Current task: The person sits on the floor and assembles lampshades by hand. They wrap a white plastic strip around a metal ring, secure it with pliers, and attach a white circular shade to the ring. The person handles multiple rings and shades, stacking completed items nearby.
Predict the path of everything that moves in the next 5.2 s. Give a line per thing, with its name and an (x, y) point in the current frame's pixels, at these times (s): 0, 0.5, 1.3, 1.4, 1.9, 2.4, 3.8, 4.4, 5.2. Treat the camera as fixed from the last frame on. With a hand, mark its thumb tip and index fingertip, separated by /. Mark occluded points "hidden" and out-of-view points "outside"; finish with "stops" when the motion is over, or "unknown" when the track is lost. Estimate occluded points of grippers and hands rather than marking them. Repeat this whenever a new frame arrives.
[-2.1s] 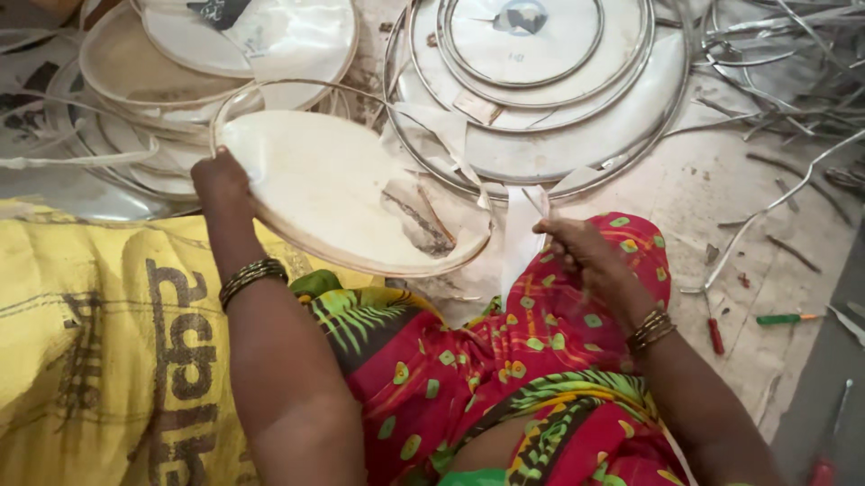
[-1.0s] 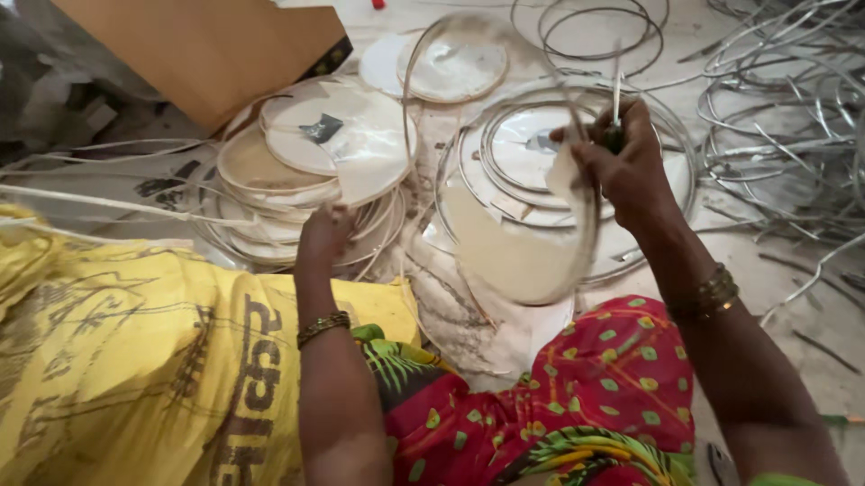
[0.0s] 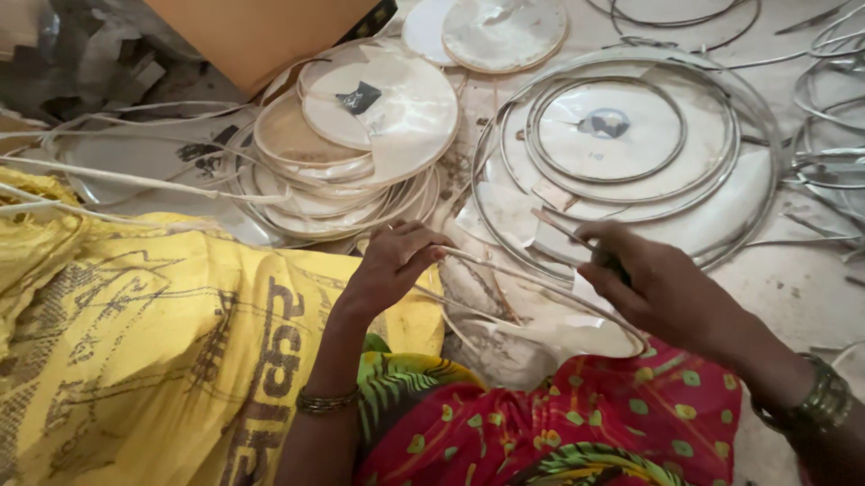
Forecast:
ring with torn white circular sheet: (507, 308) (496, 299) (496, 283) (495, 280) (513, 279) (518, 294) (487, 279) (490, 267) (509, 280)
green-handled screwdriver: (592, 248) (546, 279) (536, 250) (535, 239) (551, 241) (528, 265) (525, 217) (521, 212) (511, 248)
left hand: (443, 253)/(448, 245) (442, 254)/(447, 247) (458, 229)/(458, 223) (459, 221)/(459, 216) (451, 235)/(454, 229) (444, 238)/(449, 233) (448, 206)/(451, 204) (456, 200)/(458, 199) (444, 218)/(446, 215)
right hand: (580, 275)/(580, 241) (561, 307)/(538, 265) (558, 284)/(542, 246) (554, 271)/(539, 235) (552, 259)/(520, 234) (523, 276)/(502, 263) (538, 237)/(528, 209) (544, 230)/(532, 209) (530, 255)/(510, 252)

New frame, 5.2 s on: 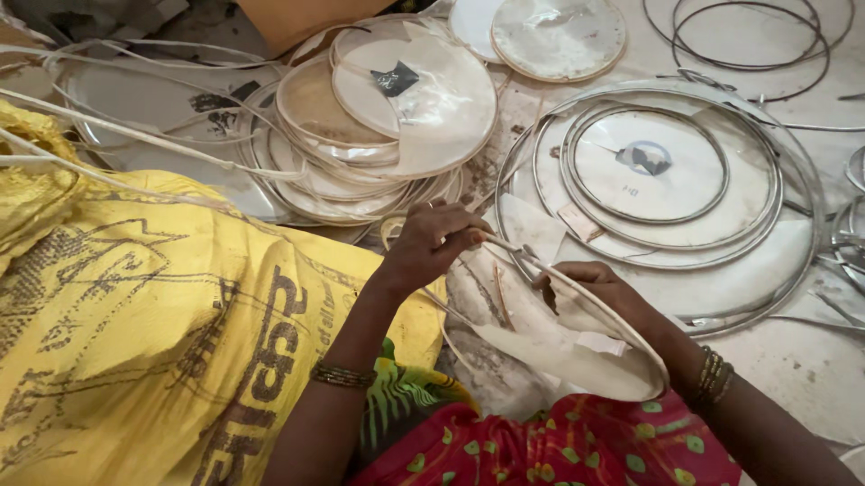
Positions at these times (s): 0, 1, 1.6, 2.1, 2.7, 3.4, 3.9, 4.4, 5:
ring with torn white circular sheet: (541, 317) (480, 271) (470, 328) (528, 315) (530, 301) (531, 298) (541, 292) (519, 291) (525, 296)
green-handled screwdriver: (545, 281) (534, 211) (726, 308) (832, 306) (745, 264) (699, 270) (735, 250) (758, 279) (708, 278)
left hand: (485, 241)/(487, 237) (483, 250)/(464, 189) (485, 249)/(508, 219) (607, 246)/(620, 246) (618, 235)/(626, 238) (618, 235)/(626, 238) (591, 251)/(600, 242) (613, 228)/(598, 227) (628, 233)/(615, 234)
right hand: (566, 294)/(542, 283) (535, 191)/(529, 193) (731, 332)/(738, 308) (860, 302)/outside (734, 254)/(770, 244) (685, 271)/(696, 258) (733, 260)/(741, 236) (731, 278)/(768, 259) (686, 288)/(711, 268)

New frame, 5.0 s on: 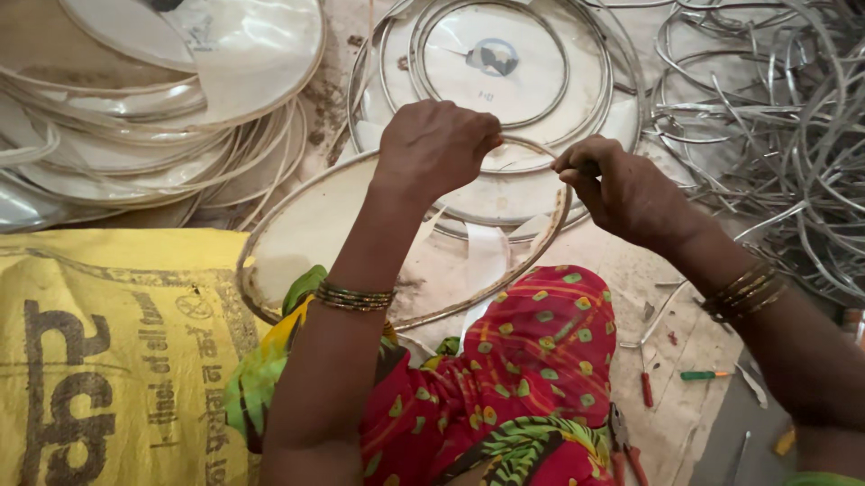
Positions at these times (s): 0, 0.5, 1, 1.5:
green-handled screwdriver: (581, 167) (591, 156) (658, 162) (572, 191)
left hand: (498, 136)/(484, 140) (506, 154)/(499, 157) (498, 158)/(482, 160) (504, 157)/(485, 161)
right hand: (563, 183)/(583, 156) (577, 174)/(595, 145) (641, 163)/(664, 140) (566, 202)/(577, 175)

